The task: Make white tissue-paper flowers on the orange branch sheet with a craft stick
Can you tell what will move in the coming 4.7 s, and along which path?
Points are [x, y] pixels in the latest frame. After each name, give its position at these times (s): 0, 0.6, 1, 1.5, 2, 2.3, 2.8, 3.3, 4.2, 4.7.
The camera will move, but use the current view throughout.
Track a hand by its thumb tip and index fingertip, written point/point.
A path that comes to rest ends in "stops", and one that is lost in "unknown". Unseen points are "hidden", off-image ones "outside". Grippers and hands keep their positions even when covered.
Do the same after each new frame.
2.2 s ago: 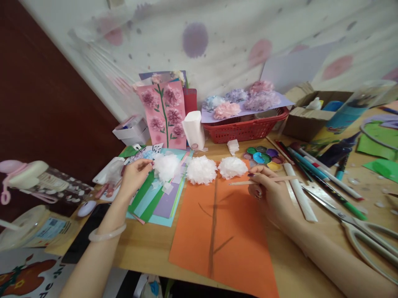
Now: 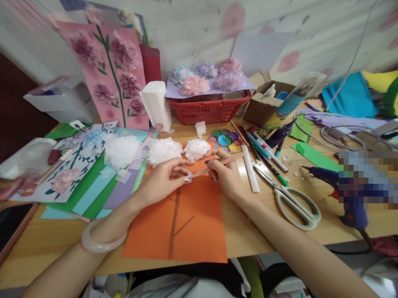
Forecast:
wooden craft stick: [210, 169] [226, 159] [220, 153] [221, 156] [213, 156] [221, 156] [213, 155] [225, 153] [231, 155] [228, 159]
small white tissue square: [188, 177] [188, 176] [190, 159] [193, 157] [192, 155] [192, 154] hidden hidden hidden hidden
left hand: [184, 178]/[187, 166] [183, 178]/[182, 165] [182, 160]/[183, 147] [183, 152]/[190, 139] [181, 150]/[188, 136] [179, 148]/[187, 137] [177, 150]/[184, 143] [173, 147]/[178, 144] [140, 139]/[138, 138] [143, 139]/[145, 139]
right hand: [201, 163]/[199, 159] [210, 155]/[208, 151] [207, 146]/[208, 146] [208, 147]/[210, 144] [202, 149]/[202, 146] [207, 148]/[207, 145] [201, 148]/[202, 146] [211, 148]/[211, 143] [214, 152]/[216, 148] [212, 155]/[213, 151]

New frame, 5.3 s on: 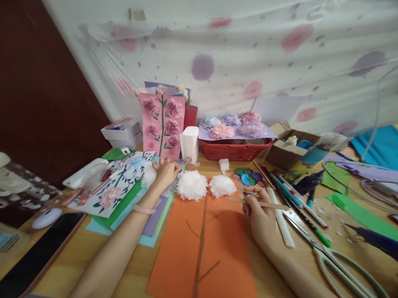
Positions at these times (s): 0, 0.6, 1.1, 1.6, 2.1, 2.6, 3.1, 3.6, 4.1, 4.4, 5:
wooden craft stick: [257, 203] [257, 204] [250, 213] [249, 214] [258, 206] [251, 210] [250, 210] [256, 201] [258, 200] [250, 201] [242, 200]
small white tissue square: hidden [183, 166] [216, 205] [216, 214] [218, 210] [217, 213] [216, 213] [212, 208] [221, 195] [219, 193] [218, 193]
left hand: [172, 169]/[172, 171] [178, 162]/[177, 160] [207, 204]/[205, 195] [210, 211]/[210, 199] [210, 213]/[209, 200] [209, 213]/[211, 202] [213, 215]/[212, 202] [206, 210]/[207, 205] [212, 195]/[214, 189] [210, 189]/[213, 182] [208, 187]/[212, 180]
right hand: [239, 195]/[239, 193] [239, 195]/[240, 193] [231, 204]/[232, 202] [232, 205]/[232, 205] [239, 200]/[242, 197] [234, 203]/[235, 201] [232, 203]/[231, 200] [240, 194]/[238, 190] [242, 190]/[240, 187] [236, 192]/[234, 189] [230, 192]/[227, 189]

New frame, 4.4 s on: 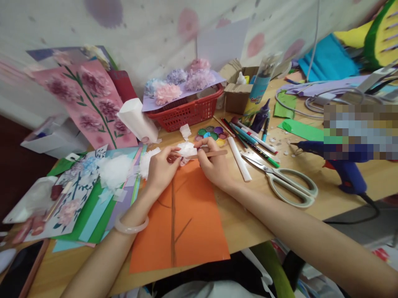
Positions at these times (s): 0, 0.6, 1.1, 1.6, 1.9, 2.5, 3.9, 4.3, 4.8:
wooden craft stick: [208, 154] [201, 156] [198, 155] [211, 151] [212, 152] [211, 151] [204, 164] stops
left hand: [173, 158]/[174, 150] [171, 156]/[173, 148] [168, 155]/[170, 146] [132, 149]/[133, 141] [90, 160]/[95, 154] [108, 170]/[104, 158] [170, 184]/[171, 174] [171, 183]/[170, 174] [170, 182]/[169, 178]
right hand: [193, 151]/[191, 149] [189, 153]/[185, 152] [188, 152]/[184, 152] [197, 150]/[194, 147] [196, 153]/[195, 150] [197, 152]/[196, 150] [190, 164]/[189, 162] [189, 164]/[189, 162] [192, 161]/[192, 159]

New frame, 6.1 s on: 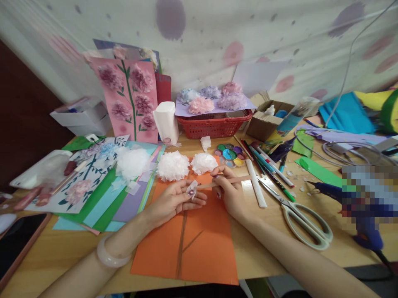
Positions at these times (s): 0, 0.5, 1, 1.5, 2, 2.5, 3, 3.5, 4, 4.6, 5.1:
wooden craft stick: [223, 182] [224, 181] [220, 183] [218, 184] [228, 171] [222, 172] [218, 175] [220, 175] [212, 172] [233, 172] [233, 173]
small white tissue square: [192, 190] [194, 194] [192, 193] [194, 194] [193, 184] [200, 170] [198, 171] [198, 170] hidden hidden hidden
left hand: [192, 193]/[191, 187] [193, 195]/[191, 197] [191, 195]/[196, 190] [194, 195]/[198, 189] [192, 182]/[185, 181] [194, 169]/[192, 168] [190, 170]/[190, 170] [187, 169]/[189, 169] [185, 197]/[188, 197] [175, 196]/[180, 195] [105, 160]/[111, 154]
right hand: [208, 178]/[208, 177] [209, 177]/[210, 175] [205, 180]/[204, 179] [207, 178]/[208, 177] [218, 167]/[216, 164] [209, 167]/[205, 166] [206, 168]/[201, 169] [207, 168]/[204, 169] [200, 171]/[195, 172] [218, 168]/[216, 166] [217, 169]/[216, 166]

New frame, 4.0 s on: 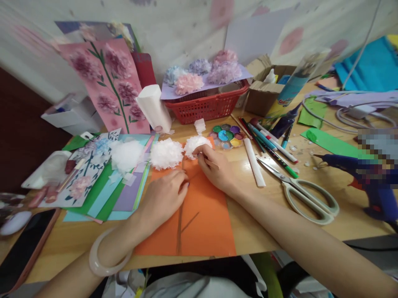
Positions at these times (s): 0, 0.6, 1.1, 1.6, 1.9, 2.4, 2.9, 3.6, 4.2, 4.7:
wooden craft stick: [205, 156] [227, 153] [228, 154] [227, 153] [227, 154] [227, 154] [224, 157] [216, 169] [210, 171] [212, 169]
small white tissue square: hidden hidden hidden hidden hidden hidden [152, 151] [186, 177] [187, 176] [190, 180]
left hand: [179, 183]/[183, 182] [168, 183]/[175, 182] [97, 155]/[103, 149] [115, 145]/[116, 148] [107, 143]/[111, 143] [124, 149]/[122, 150] [142, 153]/[139, 147] [183, 177]/[179, 167] [180, 178]/[177, 166] [184, 184]/[184, 172]
right hand: [192, 155]/[187, 157] [212, 150]/[209, 148] [211, 151]/[209, 149] [210, 152]/[210, 149] [210, 153]/[209, 150] [210, 153]/[210, 150] [206, 156]/[206, 153] [197, 168]/[196, 168] [193, 171]/[193, 171] [194, 170]/[193, 170]

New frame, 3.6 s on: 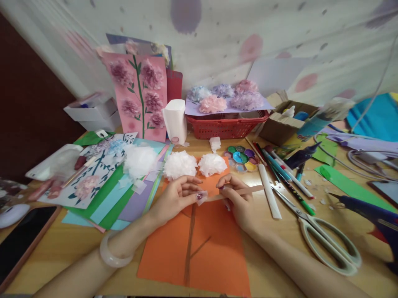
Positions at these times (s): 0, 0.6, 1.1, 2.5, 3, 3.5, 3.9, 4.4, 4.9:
wooden craft stick: [234, 194] [228, 195] [231, 193] [225, 187] [225, 192] [227, 189] [233, 187] [258, 172] [241, 173]
small white tissue square: [202, 197] [203, 196] [206, 202] [202, 195] [202, 199] [202, 196] [201, 195] [201, 196] [207, 190]
left hand: [199, 197]/[194, 185] [196, 197]/[192, 183] [201, 204]/[199, 191] [200, 199]/[197, 199] [200, 199]/[196, 200] [200, 198]/[198, 201] [201, 200]/[198, 199] [199, 199]/[197, 199] [204, 192]/[197, 189]
right hand: [214, 189]/[213, 189] [211, 192]/[210, 192] [211, 191]/[210, 191] [221, 180]/[223, 178] [216, 185]/[217, 185] [215, 183]/[216, 182] [215, 184]/[216, 183] [238, 168]/[238, 166] [227, 164]/[222, 162]

